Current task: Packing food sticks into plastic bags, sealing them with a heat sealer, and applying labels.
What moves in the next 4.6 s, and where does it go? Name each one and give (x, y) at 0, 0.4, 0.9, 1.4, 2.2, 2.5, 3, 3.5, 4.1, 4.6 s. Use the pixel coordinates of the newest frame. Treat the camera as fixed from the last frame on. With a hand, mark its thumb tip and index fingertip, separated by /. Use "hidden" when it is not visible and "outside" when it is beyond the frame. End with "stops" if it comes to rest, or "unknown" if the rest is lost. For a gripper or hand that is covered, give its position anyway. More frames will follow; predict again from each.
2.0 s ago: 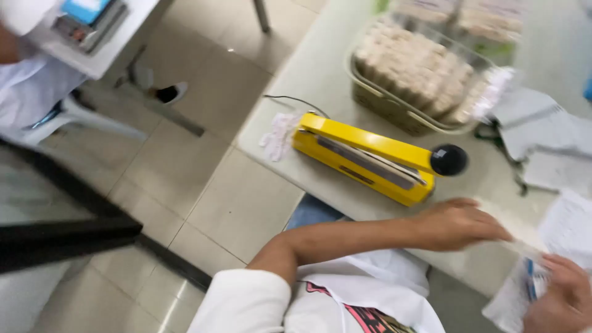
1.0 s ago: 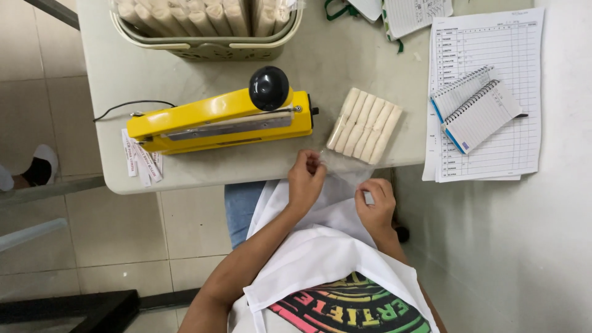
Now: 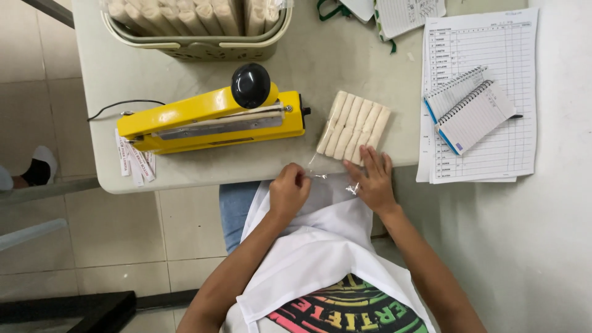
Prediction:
clear bag of food sticks: (353, 129) (356, 135) (376, 151) (364, 138) (363, 146) (363, 146) (363, 146) hidden hidden hidden
stack of bagged food sticks: (217, 17) (217, 17) (217, 17) (217, 17) outside outside (404, 80) (379, 141) (380, 140) (384, 137)
left hand: (304, 177)/(301, 174) (322, 170)/(323, 168) (342, 109)/(341, 107) outside outside outside outside/(313, 7) (378, 90)/(367, 97) (368, 85)/(362, 91) (353, 115)/(330, 113)
right hand: (351, 174)/(343, 161) (354, 179)/(347, 168) (375, 94)/(372, 98) (388, 99)/(389, 88) (418, 161)/(412, 156) (425, 152)/(417, 148) (493, 121)/(411, 62) (415, 136)/(398, 131) (405, 142)/(413, 141) (426, 84)/(384, 99)

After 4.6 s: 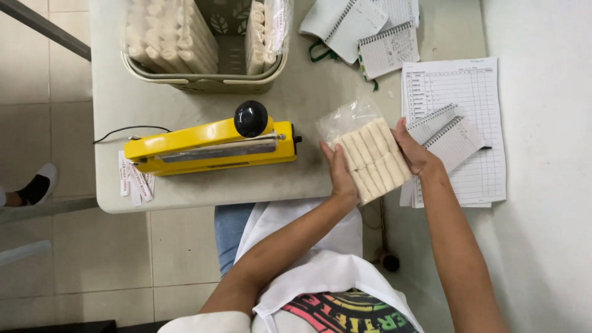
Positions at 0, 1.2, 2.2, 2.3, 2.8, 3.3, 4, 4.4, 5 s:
clear bag of food sticks: (372, 155) hidden hidden hidden hidden (364, 156) (270, 184) (251, 191) (240, 201)
left hand: (339, 141)/(320, 138) (392, 143)/(398, 120) (389, 154)/(401, 130) (387, 152)/(399, 128) (389, 154)/(401, 130) (333, 140)/(329, 150) (237, 185)/(235, 183) (220, 195)/(216, 189) (217, 201)/(225, 199)
right hand: (402, 116)/(368, 128) (372, 164)/(390, 138) (351, 181)/(393, 152) (349, 177)/(390, 149) (351, 174)/(392, 147) (367, 111)/(372, 115) (299, 171)/(306, 172) (271, 195)/(280, 168) (265, 207)/(256, 194)

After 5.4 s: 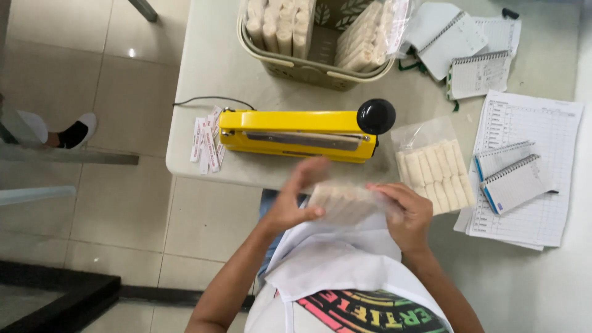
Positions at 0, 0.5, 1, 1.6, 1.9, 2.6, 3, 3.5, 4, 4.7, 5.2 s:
clear bag of food sticks: (344, 202) (310, 172) (303, 170) (301, 169) (301, 171) (317, 179) (311, 177) (318, 176) stops
left hand: (328, 214)/(320, 158) (303, 177)/(298, 154) (295, 171)/(291, 152) (295, 170)/(290, 151) (295, 171)/(292, 154) (308, 194)/(305, 175) (216, 152)/(198, 151) (201, 147)/(200, 145) (272, 168)/(279, 165) (287, 165)/(294, 167) (289, 163)/(298, 163)
right hand: (377, 191)/(371, 191) (341, 123)/(349, 123) (344, 78)/(355, 91) (365, 109)/(367, 129) (367, 108)/(366, 128) (340, 171)/(338, 171) (337, 179)/(338, 178) (345, 177)/(344, 176) (341, 182)/(339, 174) (336, 187)/(338, 180) (337, 189)/(338, 184)

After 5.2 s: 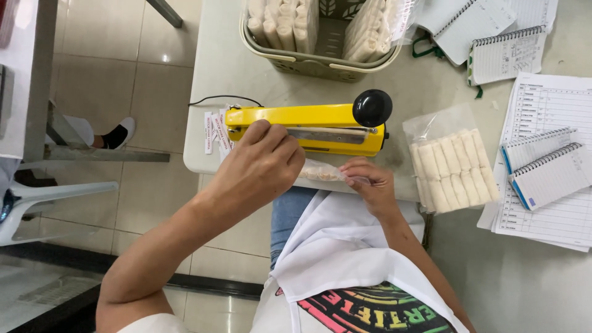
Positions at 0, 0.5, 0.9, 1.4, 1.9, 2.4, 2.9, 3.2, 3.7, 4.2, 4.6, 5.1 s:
clear bag of food sticks: (323, 172) (324, 174) (322, 176) (332, 177) (338, 179) (340, 180) (344, 180) (345, 181) (353, 181) (342, 179) stops
left hand: (286, 154)/(293, 154) (288, 156)/(294, 158) (287, 157)/(294, 157) (310, 166)/(313, 169) (313, 170)/(319, 171) (319, 165)/(322, 167) (322, 166)/(324, 170) (324, 166)/(327, 168) (341, 176)/(340, 174) (315, 180)/(327, 180) (317, 175)/(324, 176) (322, 177)/(333, 180)
right hand: (343, 180)/(344, 175) (341, 181)/(345, 177) (340, 182)/(344, 179) (337, 186)/(346, 181) (338, 184)/(347, 177) (336, 187)/(345, 179) (337, 187)/(345, 178) (336, 188)/(345, 179) (338, 188)/(346, 178) (358, 174)/(354, 174) (363, 171)/(357, 172) (366, 173)/(357, 175)

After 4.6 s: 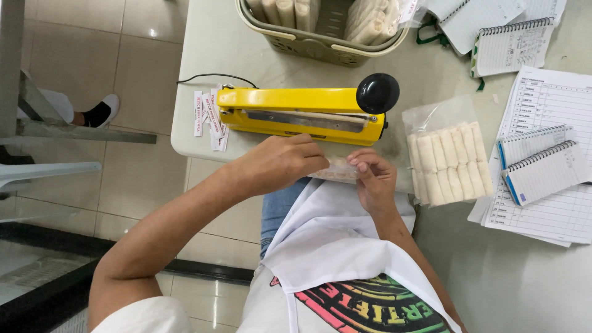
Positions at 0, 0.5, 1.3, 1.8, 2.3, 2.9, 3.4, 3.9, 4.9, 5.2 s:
clear bag of food sticks: (338, 170) (342, 172) (337, 169) (333, 164) (317, 167) (315, 166) (314, 165) (312, 161) outside outside
clear bag of food sticks: (366, 22) (366, 22) (366, 22) (366, 22) (366, 22) (366, 22) (366, 22) (366, 22) outside outside
small white printed label: (339, 169) (344, 171) (338, 169) (335, 152) (315, 122) (315, 122) (313, 119) (313, 120) outside outside
left hand: (314, 165)/(322, 168) (320, 169)/(331, 172) (312, 174)/(321, 169) (320, 174)/(320, 163) (307, 144)/(309, 148) (306, 140)/(309, 144) (308, 139)/(309, 143) (309, 137)/(310, 140) (418, 10)/(400, 5) outside
right hand: (360, 163)/(354, 164) (364, 166)/(354, 167) (367, 163)/(356, 165) (378, 145)/(370, 145) (373, 88)/(373, 92) (370, 85)/(379, 103) (376, 87)/(381, 104) (375, 87)/(378, 106) outside outside

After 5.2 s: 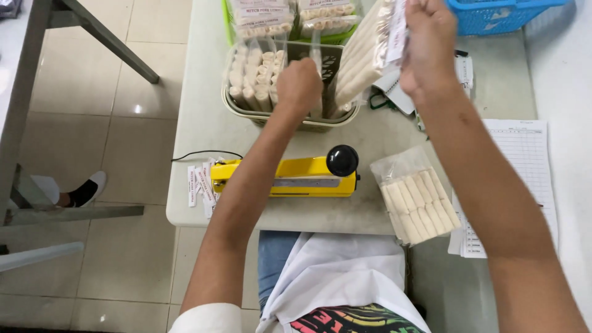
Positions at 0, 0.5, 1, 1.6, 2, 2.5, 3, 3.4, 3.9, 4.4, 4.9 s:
clear bag of food sticks: (368, 54) (345, 98) (348, 89) stops
clear bag of food sticks: (313, 83) (321, 50) (349, 206) (352, 220) (360, 233) (344, 229) (344, 230) (343, 224) (333, 221) (327, 230) (320, 216)
small white printed label: (398, 35) (375, 61) (357, 80) stops
left hand: (309, 73)/(313, 82) (282, 37)/(287, 41) (326, 227)/(337, 221) (355, 195)/(357, 199) (362, 198)/(360, 203) (348, 198)/(342, 193) (346, 195)/(342, 195) (311, 236)/(318, 202) (317, 219)/(322, 215) (309, 222)/(305, 218) (310, 216)/(309, 203)
right hand: (406, 4)/(404, 9) (351, 68)/(350, 62) (366, 211)/(363, 201) (362, 197)/(363, 215) (371, 206)/(370, 217) (365, 210)/(367, 210) (362, 211)/(369, 202) (377, 187)/(355, 195) (344, 221)/(338, 213) (342, 219)/(337, 218) (346, 166)/(346, 175)

